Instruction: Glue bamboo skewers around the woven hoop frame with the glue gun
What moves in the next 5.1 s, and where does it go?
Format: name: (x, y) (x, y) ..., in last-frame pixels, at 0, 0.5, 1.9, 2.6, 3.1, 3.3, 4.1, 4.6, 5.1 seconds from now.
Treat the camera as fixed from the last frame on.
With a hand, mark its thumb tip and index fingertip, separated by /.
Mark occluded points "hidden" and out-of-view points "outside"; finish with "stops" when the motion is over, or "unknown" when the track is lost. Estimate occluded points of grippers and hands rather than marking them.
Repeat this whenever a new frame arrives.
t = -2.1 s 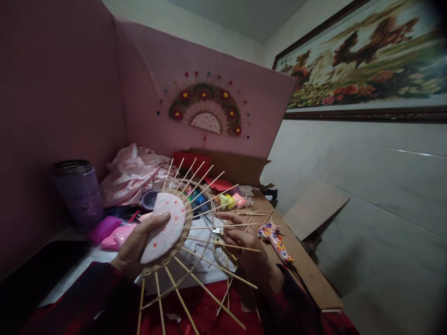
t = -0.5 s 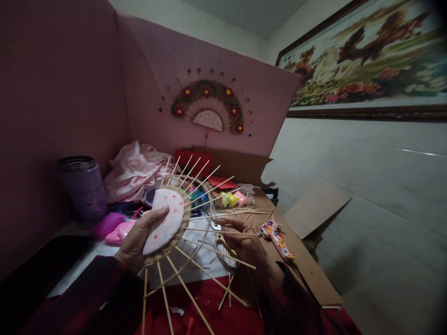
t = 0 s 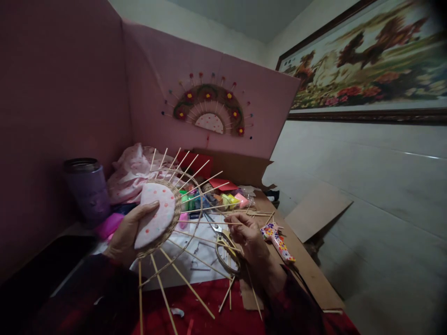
woven hoop frame with bamboo spokes and dotted half-circle center: (171, 219) (166, 215) (180, 222) stops
floral-patterned glue gun: (276, 237) (276, 237) (276, 237) (276, 237) (276, 237) (276, 237) (273, 237) (275, 234) (284, 218)
left hand: (160, 209)/(168, 203) (156, 206)/(163, 198) (173, 215)/(179, 205) (171, 213)/(175, 206) (168, 212)/(173, 204) (167, 212)/(171, 203) (167, 212)/(174, 200) (168, 213)/(174, 199) (171, 214)/(176, 205)
right hand: (230, 220)/(228, 222) (236, 219)/(234, 229) (206, 252)/(201, 251) (206, 247)/(201, 246) (212, 237)/(212, 241) (215, 234)/(216, 238) (275, 221)/(269, 219) (271, 235)/(272, 232) (283, 230)/(278, 225)

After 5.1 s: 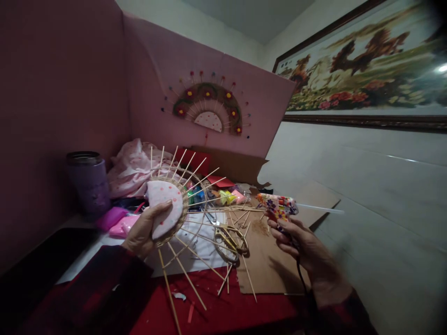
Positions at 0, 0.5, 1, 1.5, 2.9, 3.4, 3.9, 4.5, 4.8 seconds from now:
floral-patterned glue gun: (278, 209) (240, 215) (239, 213) (233, 220) stops
right hand: (277, 220)/(272, 217) (239, 221)/(238, 246) (238, 218)/(232, 234) (232, 227)/(228, 243) stops

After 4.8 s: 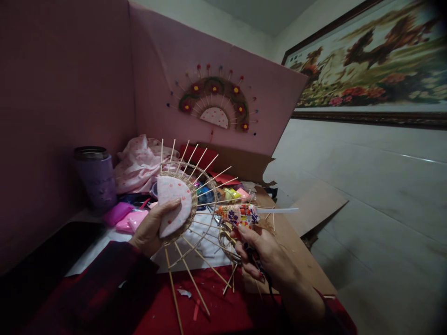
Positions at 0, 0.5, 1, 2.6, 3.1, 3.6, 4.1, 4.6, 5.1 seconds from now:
floral-patterned glue gun: (241, 218) (242, 219) (240, 219) (270, 229) (272, 238) stops
right hand: (239, 223)/(234, 240) (239, 223)/(235, 241) (237, 224)/(233, 241) (275, 233)/(268, 225) (246, 227)/(244, 234) (229, 225)/(228, 222) (232, 226)/(224, 226) (223, 227)/(221, 229) (222, 229)/(216, 226)

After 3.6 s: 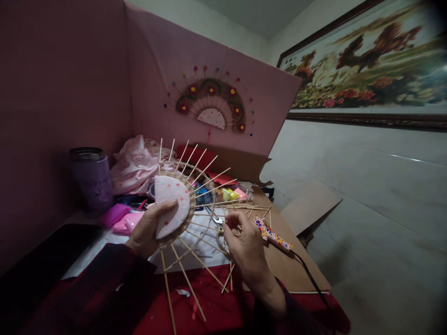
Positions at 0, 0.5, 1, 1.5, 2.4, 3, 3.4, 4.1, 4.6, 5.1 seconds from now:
right hand: (226, 224)/(225, 222) (230, 225)/(221, 225) (221, 227)/(218, 228) (220, 228)/(213, 226) (221, 234)/(213, 229) (247, 236)/(244, 229) (249, 231)/(249, 236) (212, 275)/(207, 279) (218, 229)/(214, 229) (218, 222)/(216, 228)

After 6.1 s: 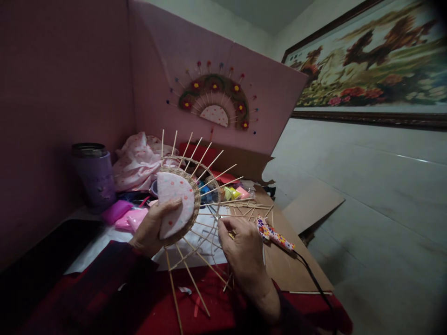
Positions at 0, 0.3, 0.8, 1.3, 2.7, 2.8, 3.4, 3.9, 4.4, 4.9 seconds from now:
right hand: (222, 223)/(218, 227) (225, 228)/(217, 220) (221, 232)/(211, 220) (225, 230)/(215, 219) (223, 231)/(213, 219) (223, 230)/(214, 218) (225, 232)/(216, 219) (224, 232)/(215, 219) (226, 230)/(216, 216) (227, 228)/(217, 214)

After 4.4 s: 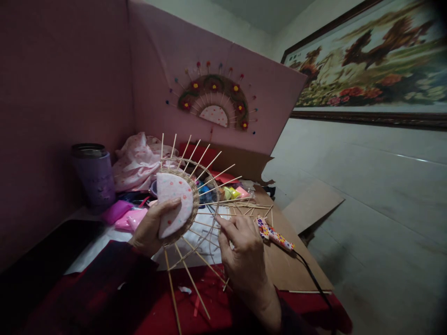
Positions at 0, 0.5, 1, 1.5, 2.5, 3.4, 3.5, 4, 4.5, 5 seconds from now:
floral-patterned glue gun: (270, 234) (270, 234) (270, 234) (270, 234) (270, 234) (270, 234) (270, 234) (274, 233) (296, 224) (255, 235)
right hand: (226, 230)/(216, 215) (226, 228)/(217, 214) (227, 228)/(218, 214) (224, 229)/(215, 216) (227, 232)/(216, 217) (268, 220)/(267, 219) (279, 226)/(279, 224) (277, 239)/(270, 227) (273, 230)/(273, 231) (242, 245)/(247, 261)

